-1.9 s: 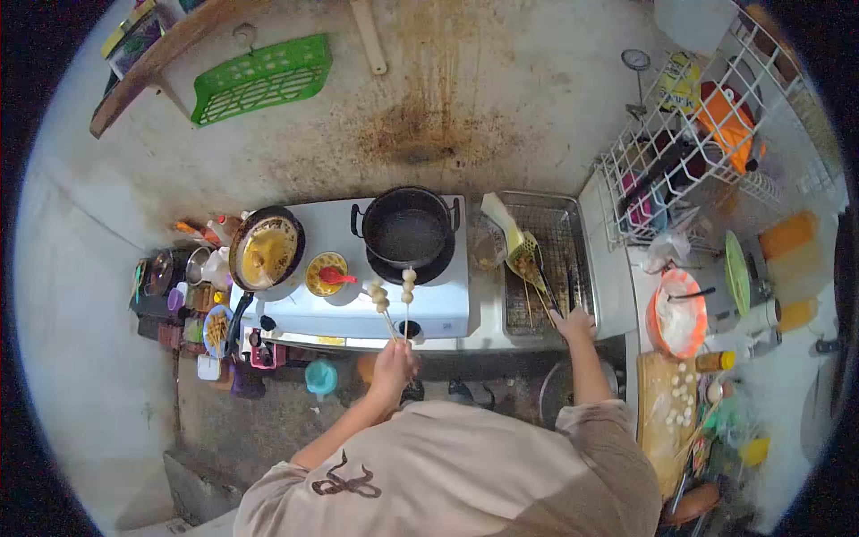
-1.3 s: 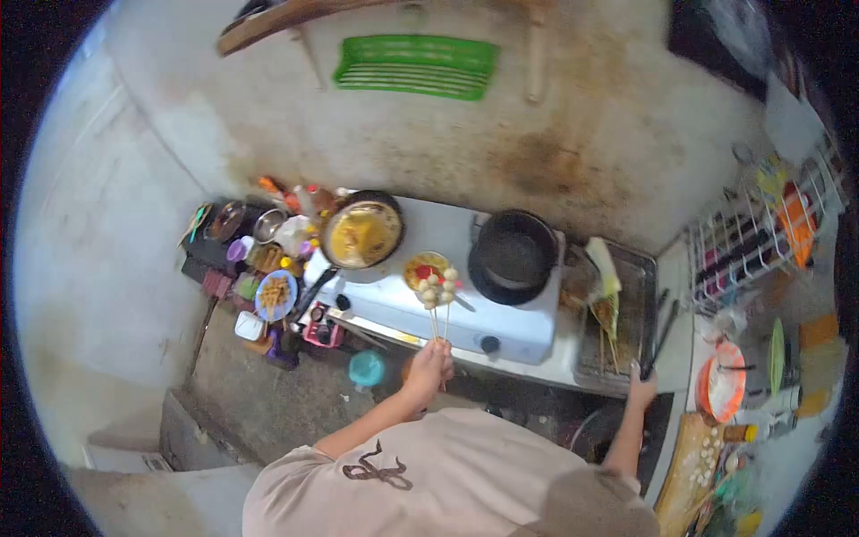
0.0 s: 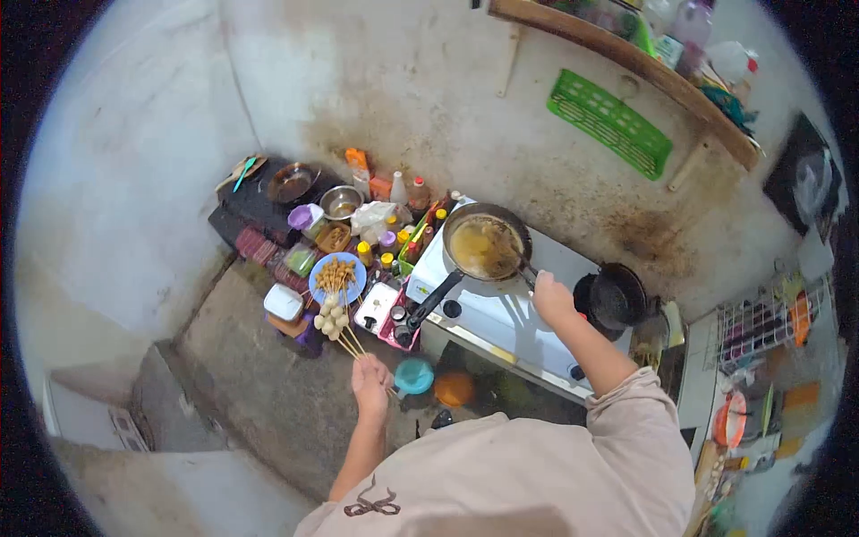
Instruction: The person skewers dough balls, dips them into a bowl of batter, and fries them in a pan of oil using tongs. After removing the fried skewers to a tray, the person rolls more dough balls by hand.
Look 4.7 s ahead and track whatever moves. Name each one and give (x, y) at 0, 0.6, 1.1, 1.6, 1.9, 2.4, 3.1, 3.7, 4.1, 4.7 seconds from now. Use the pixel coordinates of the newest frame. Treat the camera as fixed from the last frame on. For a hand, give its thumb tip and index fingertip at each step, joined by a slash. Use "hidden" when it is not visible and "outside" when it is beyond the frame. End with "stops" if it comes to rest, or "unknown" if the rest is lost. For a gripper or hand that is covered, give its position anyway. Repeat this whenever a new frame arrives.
black metal tongs: (523, 273) (536, 259) (609, 255) (669, 384) (660, 378) (666, 395) (664, 394) (669, 393) (666, 408) (666, 408)
skewer of white dough balls: (337, 322) (404, 306) (500, 325) (587, 347) (609, 357) (593, 351) (602, 343) (592, 342) (584, 342) (498, 264)
skewer of white dough balls: (330, 326) (406, 309) (512, 332) (599, 355) (620, 363) (599, 357) (608, 349) (595, 348) (583, 343) (449, 316)
skewer of white dough balls: (326, 329) (409, 314) (527, 344) (610, 363) (631, 368) (606, 361) (616, 353) (601, 352) (586, 346) (448, 319)
skewer of golden fried balls: hidden hidden (582, 239) (664, 374) (660, 366) stops
left hand: (363, 357)/(374, 362) (445, 353)/(451, 361) (543, 389)/(546, 397) (611, 400)/(611, 408) (628, 405)/(628, 414) (604, 394)/(604, 397) (610, 387)/(610, 390) (599, 387)/(601, 387) (583, 378)/(586, 382) (460, 347)/(469, 346)
right hand: (538, 288)/(543, 285) (562, 289)/(567, 283) (635, 304)/(626, 316) (686, 402)/(680, 409) (667, 392)/(668, 396) (670, 410)/(680, 412) (670, 410)/(677, 412) (670, 408)/(687, 404) (587, 373)/(579, 370) (519, 287)/(521, 286)

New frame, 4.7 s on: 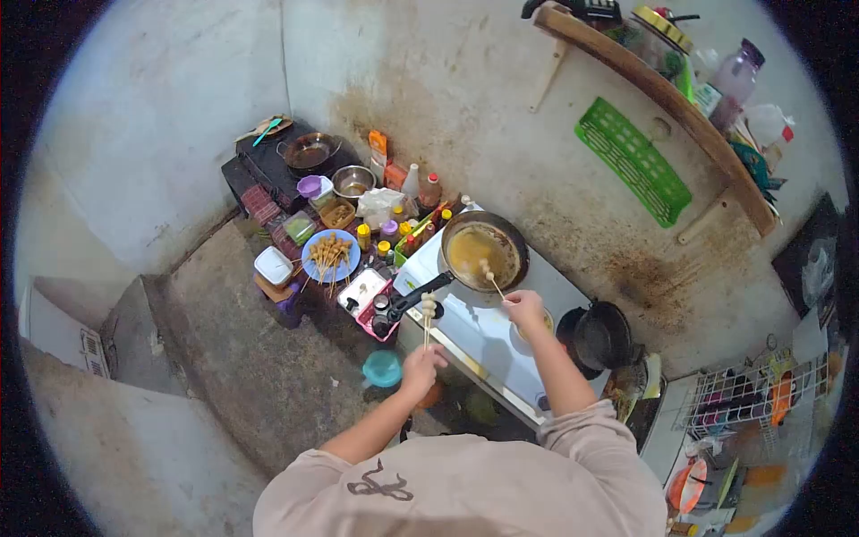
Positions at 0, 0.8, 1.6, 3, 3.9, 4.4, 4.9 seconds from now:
skewer of white dough balls: (428, 314) (454, 332) (477, 267) (483, 271) stops
skewer of white dough balls: (427, 317) (451, 332) (412, 339) (560, 465) (574, 435) (581, 446) (577, 447)
left hand: (431, 348)/(441, 349) (439, 365)/(449, 377) (412, 376)/(424, 378) (537, 493)/(527, 499) (436, 314)/(426, 309) (436, 315)/(428, 312) (433, 335)/(420, 328)
right hand: (506, 303)/(508, 302) (449, 353)/(444, 354) (491, 288)/(492, 286) (542, 481)/(528, 468) (555, 450)/(545, 445) (563, 459)/(555, 454) (559, 460)/(550, 455)

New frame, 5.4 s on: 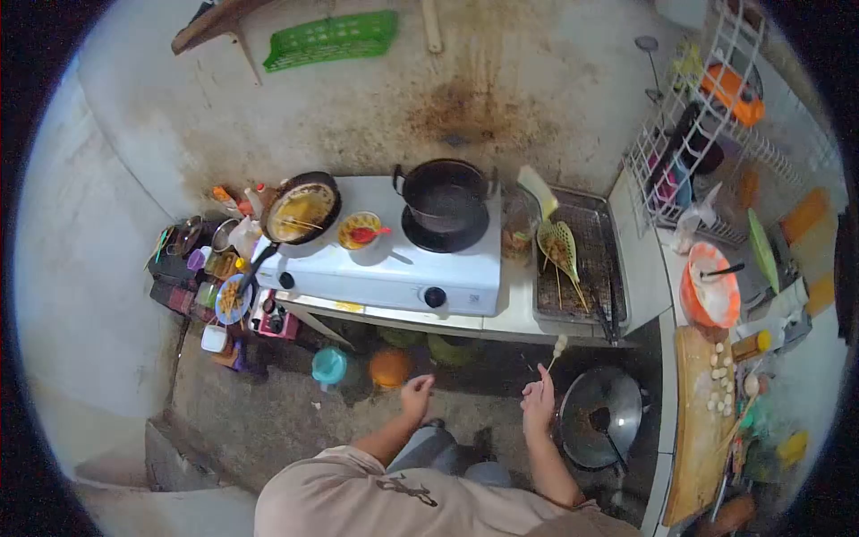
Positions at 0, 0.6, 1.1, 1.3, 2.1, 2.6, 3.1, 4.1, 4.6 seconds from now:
skewer of white dough balls: (558, 349) (546, 364) (640, 359) (695, 347) hidden (779, 447) (478, 290) (286, 207) (254, 184)
left hand: (431, 380)/(429, 379) (526, 386)/(528, 382) (567, 399)/(563, 382) (584, 389)/(580, 375) (723, 438)/(710, 446) (749, 406)/(755, 395) (516, 345)/(526, 345) (301, 320)/(311, 313) (364, 303)/(370, 308)
right hand: (537, 382)/(537, 368) (531, 388)/(536, 377) (565, 392)/(620, 381) (586, 382)/(659, 370) (679, 528)/outside (731, 492)/(739, 483) (521, 368)/(518, 353) (318, 208)/(320, 205) (395, 207)/(391, 189)

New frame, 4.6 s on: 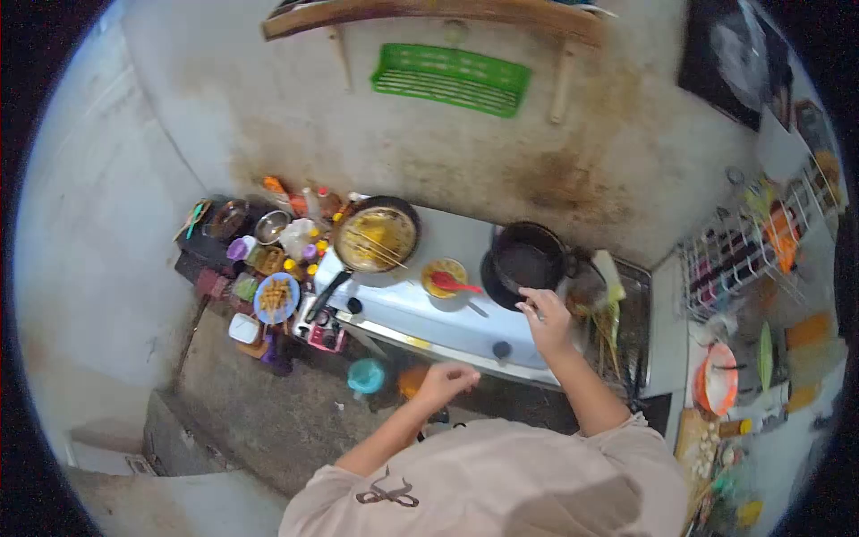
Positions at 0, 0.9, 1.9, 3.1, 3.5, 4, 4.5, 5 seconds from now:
left hand: (475, 375)/(476, 377) (683, 395)/(678, 401) (702, 382)/(703, 390) outside unknown
right hand: (524, 306)/(525, 291) (699, 416)/(716, 399) (665, 461)/(682, 428) outside unknown

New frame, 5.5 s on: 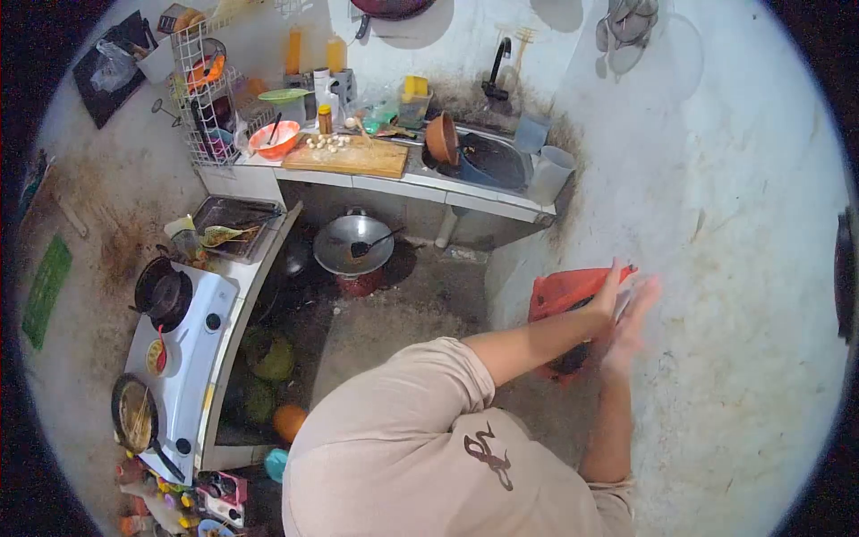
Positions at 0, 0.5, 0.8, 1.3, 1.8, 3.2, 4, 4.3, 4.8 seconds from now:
black plastic bag: (570, 354) (570, 354) (570, 354) (570, 354) (570, 354) (579, 340) (568, 337) (568, 337) hidden
red plastic bag: (566, 302) (566, 302) (566, 302) (566, 302) (566, 302) (569, 308) (595, 328) stops
left hand: (619, 264)/(636, 267) (616, 254)/(642, 249) (621, 267)/(656, 259) (612, 275)/(633, 265) (595, 243)/(621, 249) (545, 363)/(541, 363) (427, 210)/(442, 217) (350, 195)/(359, 194) (287, 171)/(285, 166)
right hand: (651, 336)/(647, 277) (632, 294)/(653, 272) (619, 323)/(620, 304) (618, 308)/(629, 287) (614, 318)/(632, 297) (560, 364)/(567, 349) (466, 213)/(467, 206) (365, 202)/(368, 208) (311, 203)/(306, 193)

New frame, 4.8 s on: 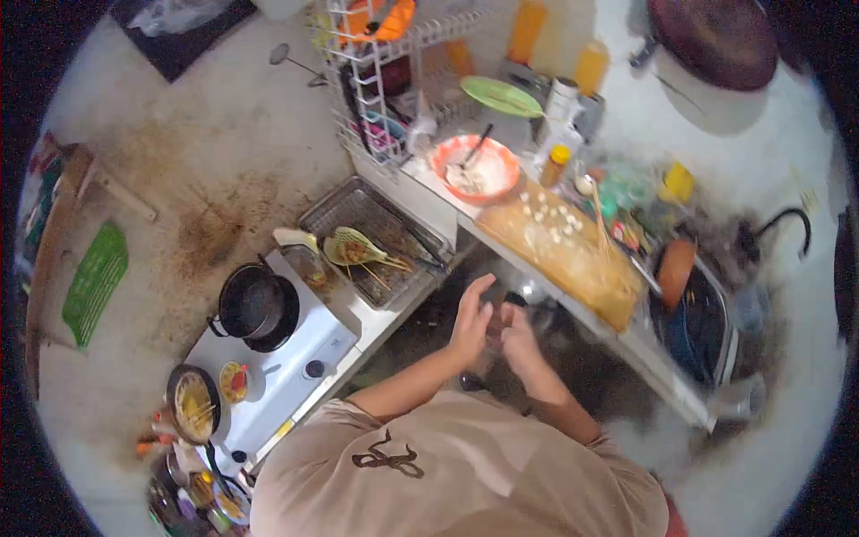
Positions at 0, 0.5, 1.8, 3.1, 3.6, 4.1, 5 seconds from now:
left hand: (490, 305)/(489, 281) (457, 256)/(446, 230) (482, 158)/(471, 149) (499, 160)/(533, 153) (483, 165)/(524, 153) (491, 182)/(531, 178) (388, 224)/(413, 193)
right hand: (501, 329)/(499, 307) (499, 185)/(493, 171) (496, 143)/(492, 150) (492, 188)/(499, 134) (490, 231)/(489, 170) (480, 227)/(488, 171) (409, 280)/(378, 224)

